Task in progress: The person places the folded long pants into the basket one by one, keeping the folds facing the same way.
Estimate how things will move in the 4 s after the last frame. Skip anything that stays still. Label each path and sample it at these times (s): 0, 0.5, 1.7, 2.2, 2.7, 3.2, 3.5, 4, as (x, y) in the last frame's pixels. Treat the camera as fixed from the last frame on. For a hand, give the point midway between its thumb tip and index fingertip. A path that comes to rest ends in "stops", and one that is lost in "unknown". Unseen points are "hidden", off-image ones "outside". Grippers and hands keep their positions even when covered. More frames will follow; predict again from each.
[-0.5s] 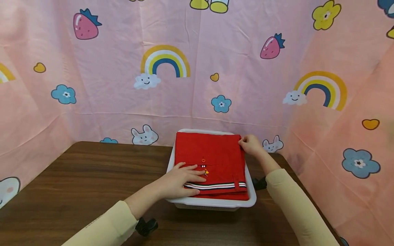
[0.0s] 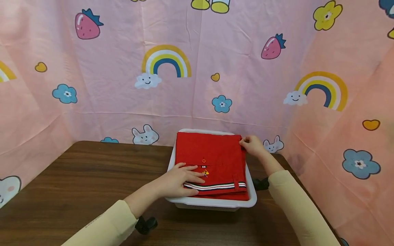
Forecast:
left hand: (195, 187) (196, 186) (195, 186) (194, 177) (192, 178) stops
right hand: (234, 143) (228, 145) (227, 152) (226, 172) (225, 178) (224, 179) unknown

